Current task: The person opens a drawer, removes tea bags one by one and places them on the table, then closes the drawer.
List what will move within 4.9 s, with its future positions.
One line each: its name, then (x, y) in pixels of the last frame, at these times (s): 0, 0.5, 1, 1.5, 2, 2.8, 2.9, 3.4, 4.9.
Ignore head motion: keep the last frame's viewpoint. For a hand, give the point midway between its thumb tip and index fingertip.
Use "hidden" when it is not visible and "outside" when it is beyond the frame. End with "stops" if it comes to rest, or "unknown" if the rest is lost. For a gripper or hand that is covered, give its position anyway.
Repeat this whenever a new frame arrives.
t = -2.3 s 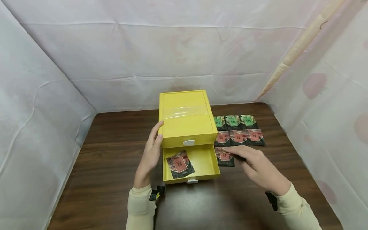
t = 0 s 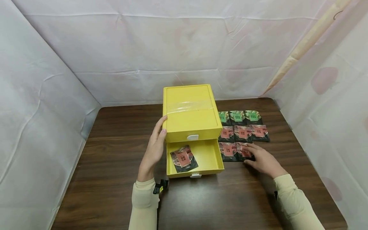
red and black tea bag: (183, 158) (183, 158) (183, 158) (183, 158) (183, 159) (181, 157) (182, 157) (191, 155) (269, 145)
right hand: (244, 155) (247, 144) (222, 140) (189, 159) (185, 163) (183, 158) (184, 158) (191, 155) (269, 146)

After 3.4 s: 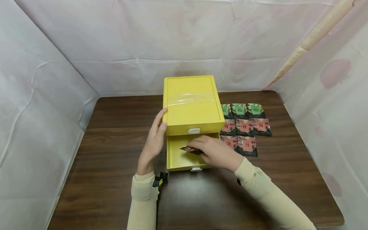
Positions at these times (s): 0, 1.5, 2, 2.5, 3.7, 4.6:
red and black tea bag: (191, 150) (271, 141) (264, 142) (264, 144) (266, 148) (266, 148)
right hand: (191, 150) (272, 142) (267, 145) (264, 148) (203, 187) (196, 170)

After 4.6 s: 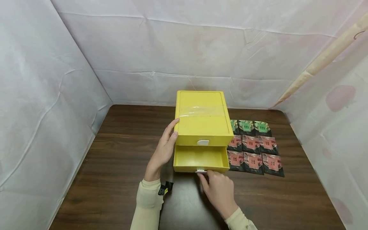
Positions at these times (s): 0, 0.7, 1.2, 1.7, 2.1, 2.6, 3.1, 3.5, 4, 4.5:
yellow plastic drawer: (201, 160) (200, 151) stops
dark teal drawer: hidden (194, 157) (194, 157) (194, 157) (198, 157) (199, 162) (200, 168) stops
right hand: (203, 181) (203, 161) (202, 159) (199, 166) (199, 166) (198, 178) (200, 192) (200, 189) (180, 170) (181, 168)

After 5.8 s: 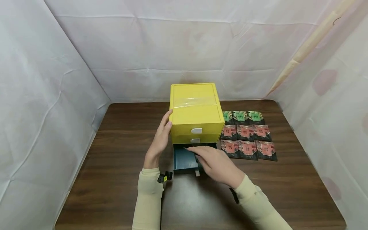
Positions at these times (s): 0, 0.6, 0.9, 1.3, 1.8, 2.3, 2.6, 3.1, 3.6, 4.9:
green and black tea bag: (191, 150) (221, 156) (230, 161) (233, 163) (234, 164) (239, 161) stops
right hand: (191, 154) (221, 163) (229, 168) (232, 168) (229, 172) (232, 156) (221, 149) (201, 158) stops

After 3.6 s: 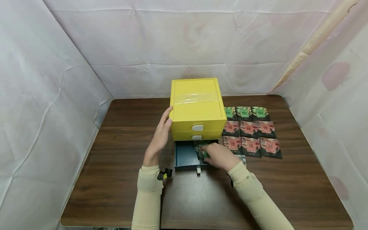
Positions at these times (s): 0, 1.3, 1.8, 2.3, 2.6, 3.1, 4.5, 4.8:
green and black tea bag: (205, 153) (201, 151) (199, 149) (203, 147) (211, 146) (239, 151) (254, 165) (254, 166)
right hand: (201, 156) (203, 154) (203, 151) (205, 149) (216, 149) (244, 153) (253, 171) (244, 161)

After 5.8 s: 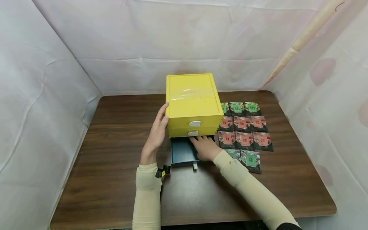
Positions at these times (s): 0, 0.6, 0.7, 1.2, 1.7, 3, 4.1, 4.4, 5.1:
green and black tea bag: (197, 142) (194, 143) (194, 143) (195, 146) (205, 149) (270, 155) (270, 158) stops
right hand: (192, 144) (193, 142) (193, 142) (194, 147) (207, 155) (280, 162) (265, 161) (238, 161) (199, 174)

